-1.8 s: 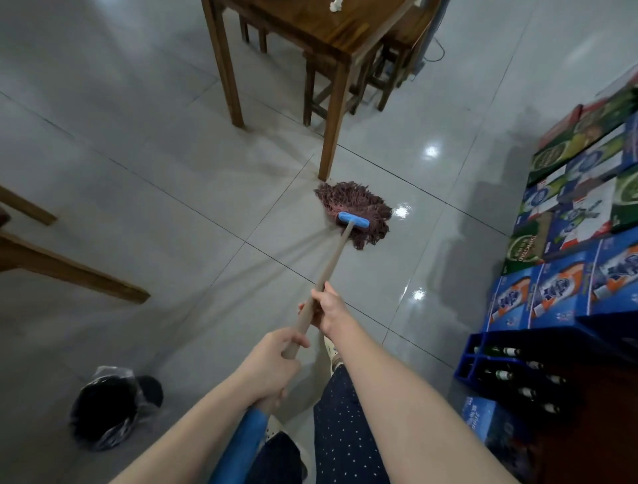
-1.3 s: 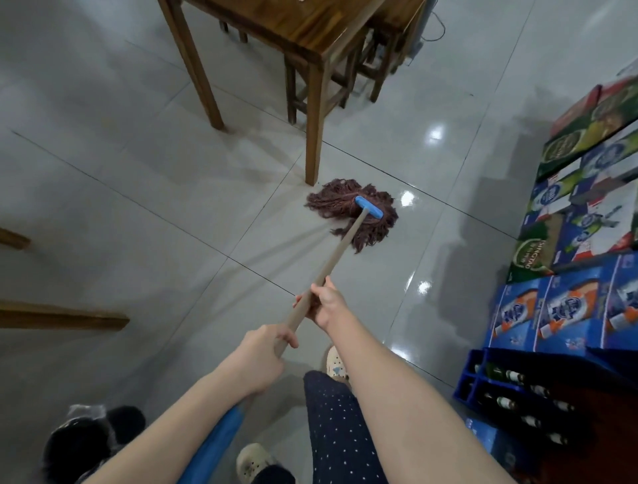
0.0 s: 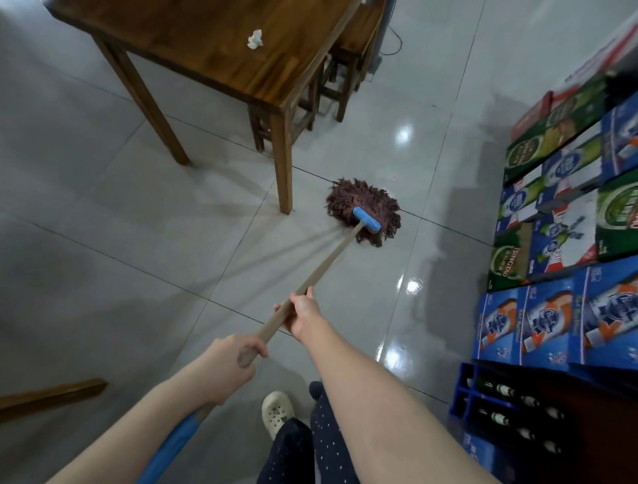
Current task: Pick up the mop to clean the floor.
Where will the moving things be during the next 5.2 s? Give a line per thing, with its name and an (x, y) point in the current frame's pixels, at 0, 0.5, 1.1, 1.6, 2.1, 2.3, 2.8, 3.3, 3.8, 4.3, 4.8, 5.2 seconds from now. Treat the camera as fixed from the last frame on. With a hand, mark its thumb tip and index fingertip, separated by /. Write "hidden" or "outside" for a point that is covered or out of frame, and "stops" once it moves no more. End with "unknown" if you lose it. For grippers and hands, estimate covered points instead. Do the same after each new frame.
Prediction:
string mop with wooden handle and blue grip: (319, 272) (377, 205) (472, 133) (459, 164) (438, 209) (438, 203) (473, 140) (501, 90) (477, 119) (430, 183) (445, 164) (455, 142)
left hand: (250, 358)/(270, 354) (330, 252)/(344, 248) (466, 163)/(473, 164) (454, 208)/(460, 206) (422, 265)/(437, 263) (423, 247)/(434, 246) (465, 166)/(471, 169) (492, 102)/(496, 106) (463, 141)/(472, 145) (412, 217)/(422, 220) (431, 192)/(439, 195) (438, 166)/(445, 170)
right hand: (290, 299)/(305, 284) (345, 232)/(356, 224) (453, 162)/(450, 155) (434, 193)/(441, 189) (411, 237)/(418, 232) (414, 227)/(421, 223) (448, 172)/(452, 169) (475, 118)/(474, 118) (450, 149)/(456, 148) (402, 213)/(409, 208) (422, 193)/(423, 185) (434, 170)/(435, 163)

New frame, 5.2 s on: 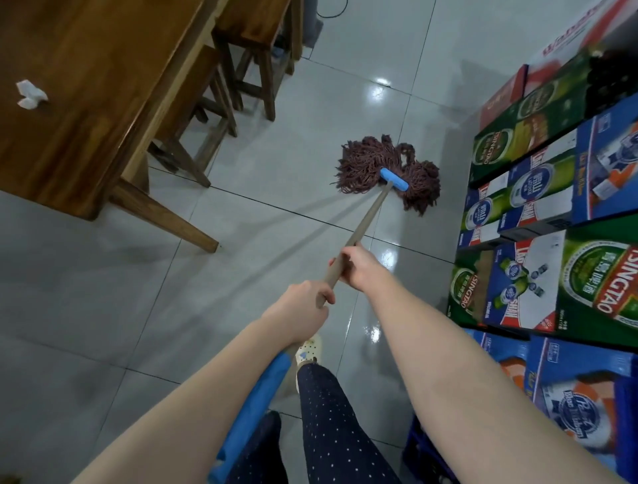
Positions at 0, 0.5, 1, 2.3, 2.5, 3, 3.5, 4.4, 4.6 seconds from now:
string mop with wooden handle and blue grip: (360, 231) (261, 343) (141, 482) outside outside outside outside outside outside
left hand: (319, 301)/(334, 297) (183, 481)/(210, 464) outside outside outside outside outside outside outside
right hand: (342, 255)/(345, 242) (246, 365)/(267, 335) outside/(179, 442) outside outside outside outside/(160, 475) outside outside

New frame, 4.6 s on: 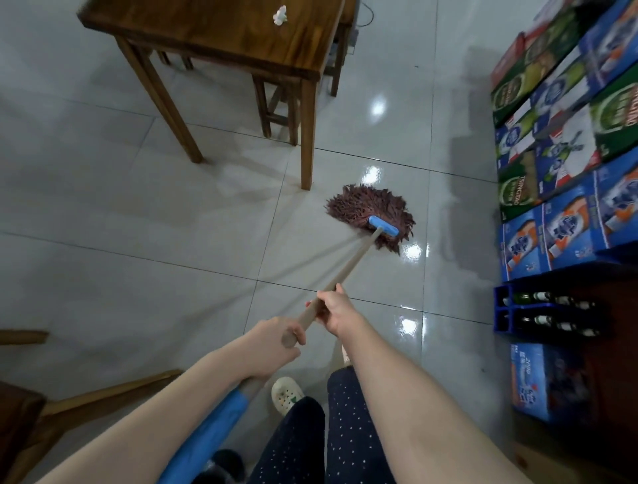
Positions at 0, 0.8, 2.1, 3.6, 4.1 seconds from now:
string mop with wooden handle and blue grip: (342, 274) (390, 173) (352, 128) (417, 151) (311, 124)
left hand: (299, 346)/(307, 342) (353, 202)/(358, 200) (294, 138)/(304, 142) (360, 142)/(372, 152) (240, 104)/(257, 118)
right hand: (318, 298)/(329, 283) (364, 197)/(378, 198) (328, 160)/(335, 157) (392, 161)/(407, 173) (293, 144)/(305, 141)

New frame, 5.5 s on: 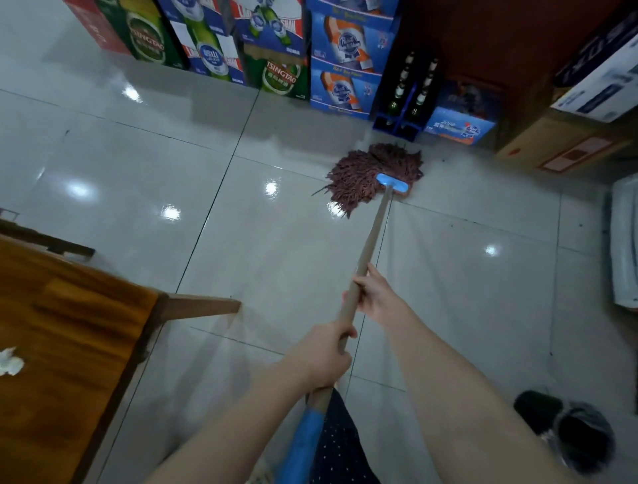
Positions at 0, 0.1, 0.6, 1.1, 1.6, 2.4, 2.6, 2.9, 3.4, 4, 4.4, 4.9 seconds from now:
string mop with wooden handle and blue grip: (366, 255) (367, 271) (307, 442) outside (419, 331) (443, 317) (403, 396) outside (448, 468) outside (618, 321) (458, 377)
left hand: (343, 351)/(357, 330) (344, 383)/(358, 358) outside outside (394, 434)/(399, 419) (412, 430)/(422, 402) outside outside outside (616, 358)/(631, 352) (568, 376)/(590, 370) (367, 446)/(395, 442)
right hand: (353, 285)/(365, 265) (352, 304)/(366, 283) (295, 450)/(317, 415) outside/(321, 461) (391, 341)/(409, 329) (416, 329)/(419, 319) (374, 399)/(382, 378) outside/(347, 464) (407, 454)/(422, 438) (585, 315)/(587, 314) (558, 324)/(565, 325) (411, 372)/(424, 366)

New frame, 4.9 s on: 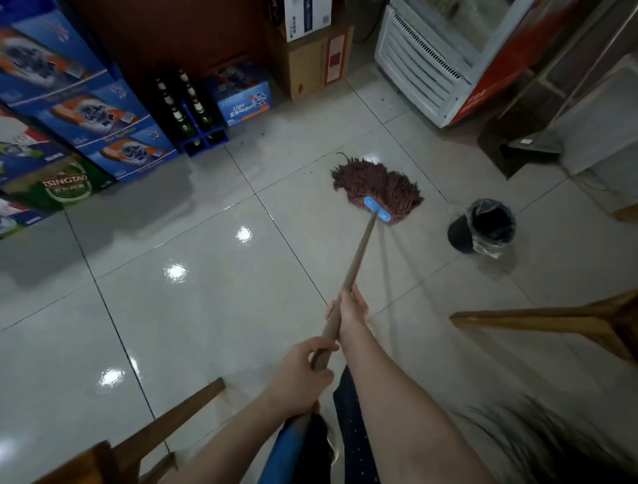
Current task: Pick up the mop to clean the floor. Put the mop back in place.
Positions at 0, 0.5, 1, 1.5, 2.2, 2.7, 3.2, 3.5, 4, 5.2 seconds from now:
string mop with wooden handle and blue grip: (354, 267) (364, 285) (421, 202) (452, 144) (400, 225) (389, 280) (411, 238) (474, 157) (573, 69) outside
left hand: (324, 369)/(340, 347) (336, 386)/(354, 362) (416, 268)/(423, 250) (452, 188)/(454, 177) (383, 296)/(390, 277) (359, 378)/(372, 369) (414, 244)/(409, 255) (496, 108)/(525, 112) outside outside
right hand: (339, 294)/(344, 281) (351, 308)/(357, 297) (407, 232)/(412, 226) (436, 176)/(437, 170) (382, 249)/(387, 236) (365, 294)/(358, 282) (393, 254)/(389, 232) (440, 189)/(430, 173) (516, 125)/(518, 106) (528, 30)/(529, 23)

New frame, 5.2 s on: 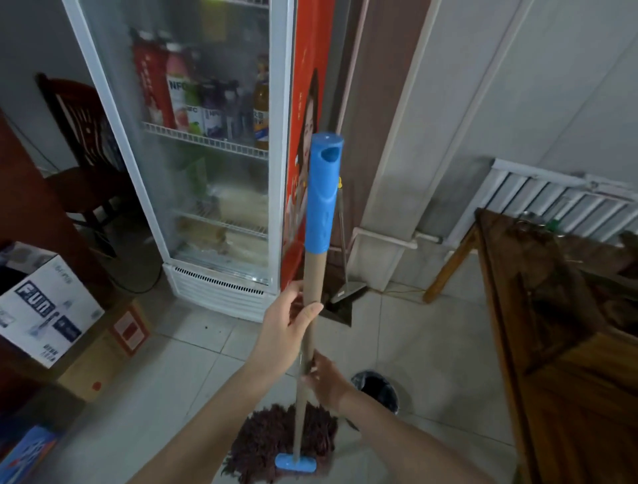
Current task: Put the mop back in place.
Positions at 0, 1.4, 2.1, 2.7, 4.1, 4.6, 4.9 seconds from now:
string mop with wooden handle and blue grip: (307, 349) (324, 173) (407, 137) (481, 131) (467, 158) (466, 163) (464, 168)
left hand: (320, 302)/(321, 291) (370, 19)/(357, 12) (455, 35)/(453, 33) (531, 59)/(529, 49) (493, 119)/(491, 117) (486, 129)/(486, 126) (474, 136)/(478, 132)
right hand: (306, 373)/(301, 353) (309, 213)/(312, 194) (388, 173)/(394, 163) (459, 165)/(461, 158) (453, 187)/(453, 181) (453, 191)/(453, 181) (451, 193)/(452, 187)

